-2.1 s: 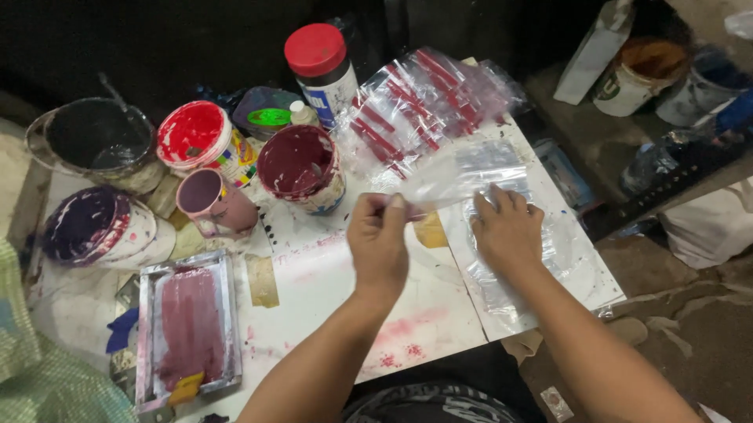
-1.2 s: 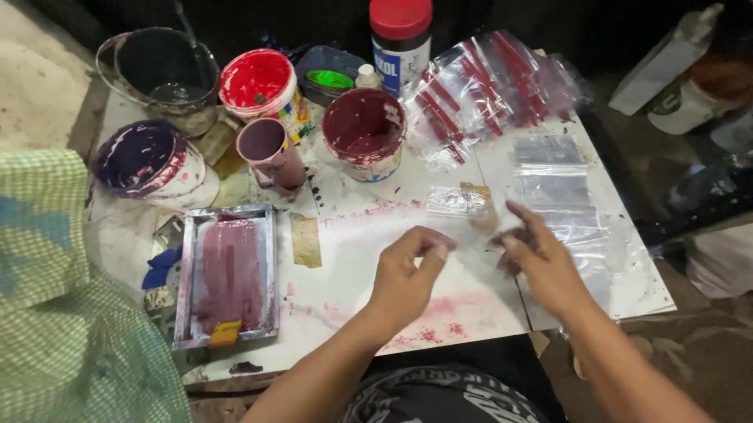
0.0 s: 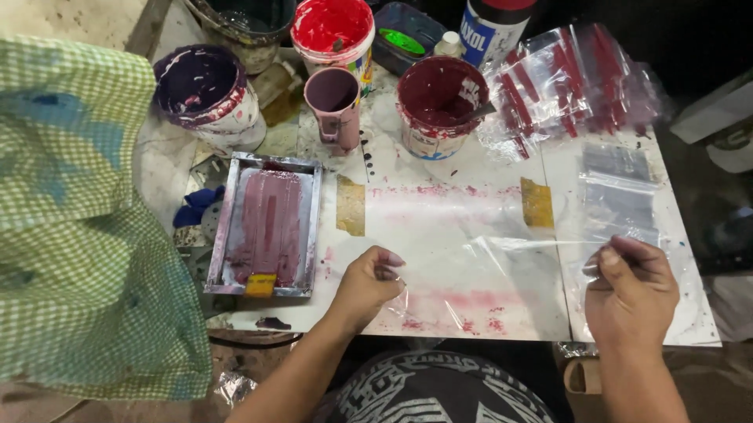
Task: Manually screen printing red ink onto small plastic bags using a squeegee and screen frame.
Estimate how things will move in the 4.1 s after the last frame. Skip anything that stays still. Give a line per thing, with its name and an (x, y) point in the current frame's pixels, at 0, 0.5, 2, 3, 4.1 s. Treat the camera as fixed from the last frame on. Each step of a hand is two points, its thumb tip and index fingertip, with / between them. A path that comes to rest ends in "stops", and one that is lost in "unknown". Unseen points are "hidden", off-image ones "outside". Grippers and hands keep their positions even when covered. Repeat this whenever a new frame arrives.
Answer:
clear plastic bag: (497, 273) (495, 282) (459, 255) (457, 254) (453, 259)
left hand: (400, 285)/(400, 267) (398, 285)/(399, 288) (369, 227)/(363, 211) (353, 248)/(349, 212) (409, 298)/(382, 252)
right hand: (603, 254)/(617, 243) (601, 252)/(614, 245) (554, 267)/(554, 256) (555, 280)/(547, 270) (548, 292)/(540, 279)

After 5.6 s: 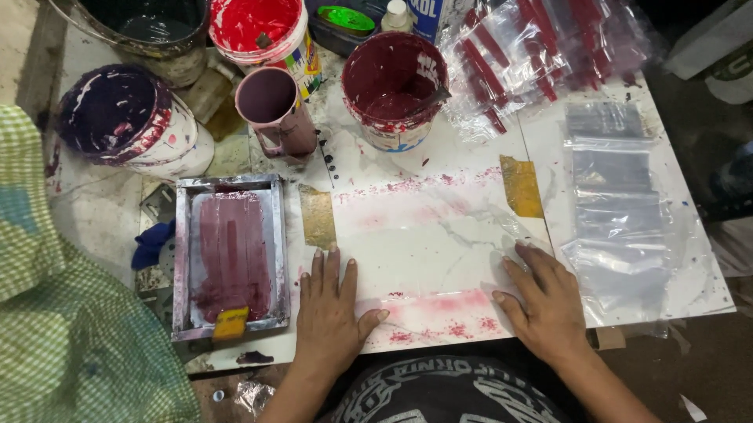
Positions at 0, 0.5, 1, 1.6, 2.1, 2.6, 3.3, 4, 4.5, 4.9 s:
right hand: (498, 294)/(507, 261) (496, 291)/(505, 261) (492, 287)/(504, 246) stops

